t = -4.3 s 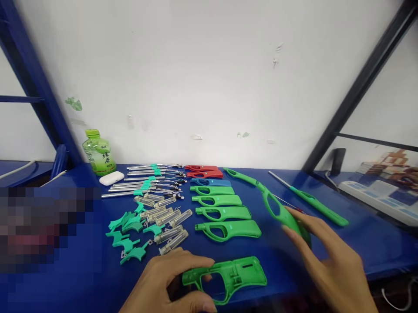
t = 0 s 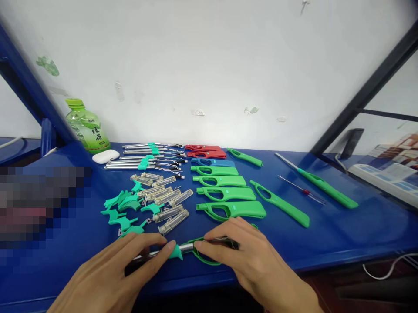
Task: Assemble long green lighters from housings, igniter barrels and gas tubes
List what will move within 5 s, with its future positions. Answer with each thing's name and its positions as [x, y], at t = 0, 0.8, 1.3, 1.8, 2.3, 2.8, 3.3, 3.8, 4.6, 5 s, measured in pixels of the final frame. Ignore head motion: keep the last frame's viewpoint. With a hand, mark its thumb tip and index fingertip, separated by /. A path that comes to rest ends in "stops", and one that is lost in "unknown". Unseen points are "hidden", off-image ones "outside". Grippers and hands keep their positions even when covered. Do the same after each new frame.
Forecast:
silver igniter barrel with teal collar and wires: [163, 252] [165, 251] [163, 251] [161, 252] [160, 251] [159, 251] [159, 249] [159, 249] [153, 253] [155, 254]
right hand: [217, 246]/[195, 248] [214, 246]/[193, 248] [210, 247]/[194, 248] [212, 243]/[194, 248] [211, 245]/[189, 242] [210, 247]/[189, 241] [211, 246]/[195, 244] [210, 248]/[190, 242] stops

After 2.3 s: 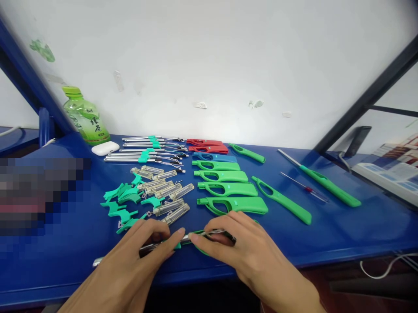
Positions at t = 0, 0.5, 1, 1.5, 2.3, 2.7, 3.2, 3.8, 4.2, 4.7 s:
open green lighter housing half: [219, 237] [220, 237] [220, 236] [220, 236] [218, 237] [218, 237] [218, 237] [228, 236] [227, 237] [227, 239]
left hand: [147, 253]/[188, 228] [150, 255]/[177, 244] [166, 245]/[181, 240] [155, 242]/[181, 240] [155, 244]/[184, 236] [166, 246]/[181, 242] [156, 249]/[182, 244] [157, 251]/[182, 241] [166, 249]/[180, 235] [144, 254]/[180, 241]
right hand: [212, 240]/[189, 236] [211, 242]/[189, 235] [212, 241]/[195, 238] [211, 243]/[190, 236] [215, 235]/[188, 236] [214, 240]/[190, 235] [215, 235]/[189, 235] [242, 229]/[234, 224] [236, 226]/[228, 222] [235, 230]/[230, 227]

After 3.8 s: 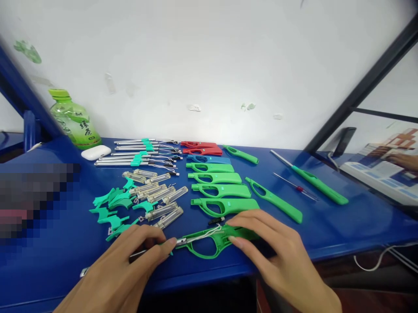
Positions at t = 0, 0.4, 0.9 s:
left hand: [149, 257]/[175, 245] [158, 255]/[172, 240] [136, 261]/[173, 246]

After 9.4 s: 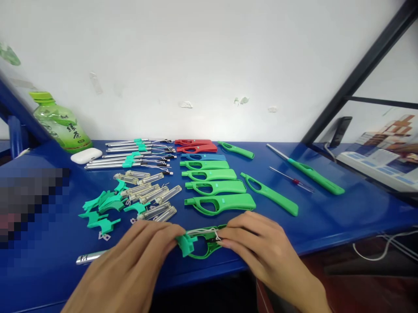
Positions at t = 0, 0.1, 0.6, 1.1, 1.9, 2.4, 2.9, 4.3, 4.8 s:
teal plastic trigger: hidden [196, 243] [204, 241] [206, 244] stops
right hand: [223, 240]/[216, 237] [222, 240]/[216, 237] [222, 240]/[217, 239] [224, 240]/[219, 240] [221, 247]/[218, 244] [225, 246]/[220, 246] [224, 247]/[219, 245] [218, 226]/[216, 229] [221, 228]/[219, 232]

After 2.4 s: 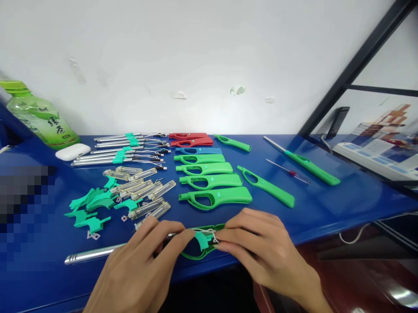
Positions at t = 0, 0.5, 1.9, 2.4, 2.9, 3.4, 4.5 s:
right hand: [219, 242]/[214, 241] [218, 243]/[214, 240] [212, 222]/[210, 224] [215, 224]/[213, 227] [219, 230]/[215, 234] [217, 231]/[212, 235] [217, 233]/[216, 233]

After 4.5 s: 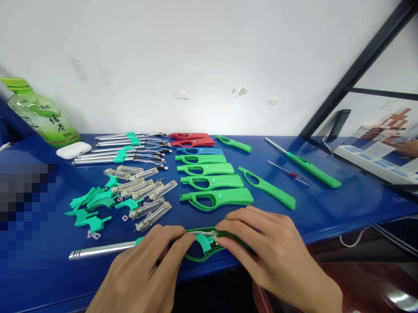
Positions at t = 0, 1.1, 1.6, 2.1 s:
open green lighter housing half: [215, 243] [220, 250] [224, 248] [226, 246]
silver igniter barrel with teal collar and wires: [138, 243] hidden hidden [149, 247]
teal plastic trigger: [204, 243] hidden hidden [212, 248]
right hand: [219, 234]/[217, 234] [213, 224]/[215, 235] [214, 214]/[216, 222] [230, 235]/[233, 230]

